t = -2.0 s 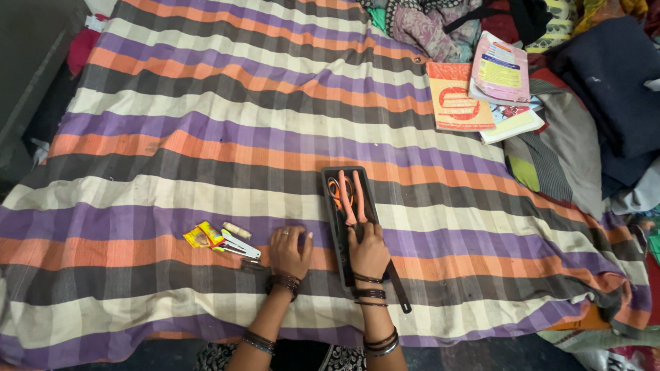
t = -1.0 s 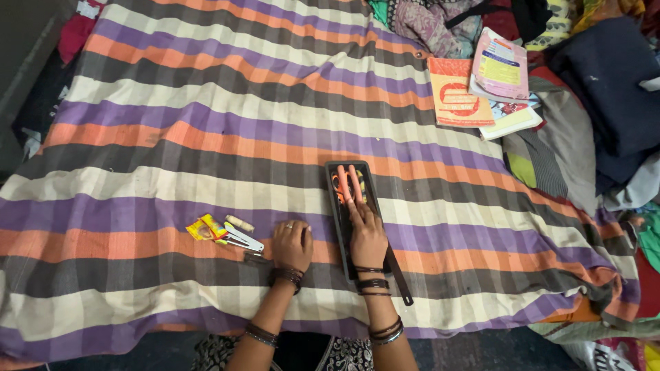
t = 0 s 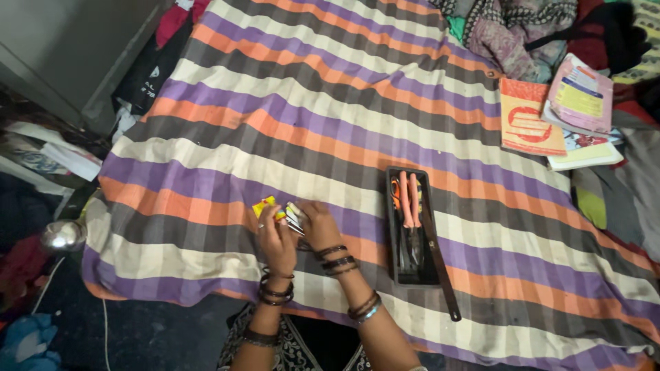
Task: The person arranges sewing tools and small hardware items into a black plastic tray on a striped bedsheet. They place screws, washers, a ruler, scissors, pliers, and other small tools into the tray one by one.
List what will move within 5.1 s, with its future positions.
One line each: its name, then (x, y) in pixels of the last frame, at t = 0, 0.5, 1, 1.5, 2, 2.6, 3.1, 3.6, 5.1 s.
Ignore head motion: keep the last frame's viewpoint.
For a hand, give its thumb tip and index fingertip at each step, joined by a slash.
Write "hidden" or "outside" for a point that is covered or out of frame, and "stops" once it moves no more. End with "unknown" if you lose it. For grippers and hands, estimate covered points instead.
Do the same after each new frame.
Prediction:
cream thread spool: (294, 209) (300, 212) (361, 222) (401, 216) hidden hidden hidden hidden hidden
left hand: (283, 220)/(278, 207) (296, 224)/(290, 208) (369, 230)/(367, 215) (407, 217)/(413, 199) (402, 227)/(403, 178) (398, 224)/(398, 216) (397, 235)/(399, 225) (395, 233)/(400, 225) (405, 215)/(410, 185)
right hand: (302, 216)/(299, 202) (308, 219)/(311, 199) (371, 237)/(381, 216) (435, 245)/(431, 229) (433, 247)/(432, 234) (435, 245)/(434, 232) (438, 246)/(436, 233) stops

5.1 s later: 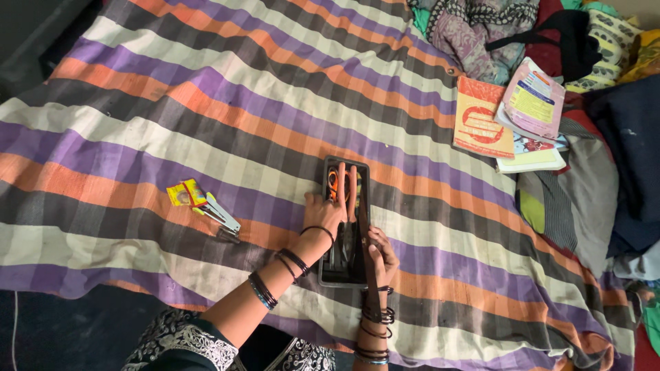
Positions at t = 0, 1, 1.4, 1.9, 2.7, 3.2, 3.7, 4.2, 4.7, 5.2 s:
white stapler: (219, 214) (241, 222) (260, 202) (328, 221) (330, 224) (326, 228) (325, 246) stops
yellow packet: (185, 194) (185, 194) (185, 194) (185, 194) (185, 194) (185, 194) (185, 194) (189, 189) (206, 200) (289, 221)
left hand: (340, 213)/(348, 182) (231, 208)/(234, 203) (245, 196)/(251, 194) (328, 227)/(322, 210) (341, 238)/(335, 204) (330, 251)/(329, 227) (320, 227)/(319, 213) (212, 204)/(204, 184) (209, 201)/(212, 189) (288, 218)/(288, 223)

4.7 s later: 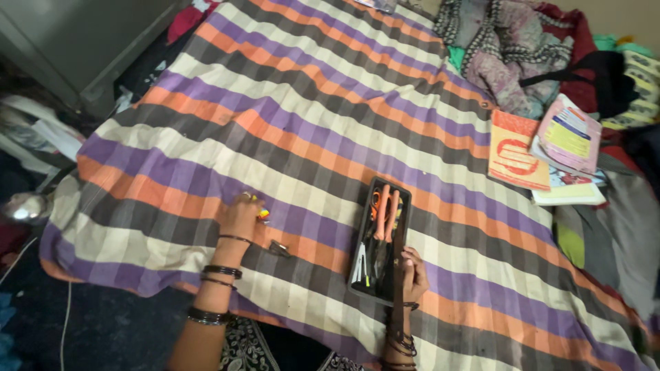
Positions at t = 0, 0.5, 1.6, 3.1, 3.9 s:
yellow packet: (258, 210) (331, 235) (328, 240) (384, 229) (381, 240)
left hand: (260, 212)/(263, 201) (330, 233)/(328, 237) (326, 241)/(328, 221) (345, 265)/(344, 245) (347, 268)/(348, 249)
right hand: (410, 261)/(404, 254) (411, 256)/(404, 253) (333, 246)/(335, 237) (389, 235)/(400, 227) (385, 243)/(391, 233)

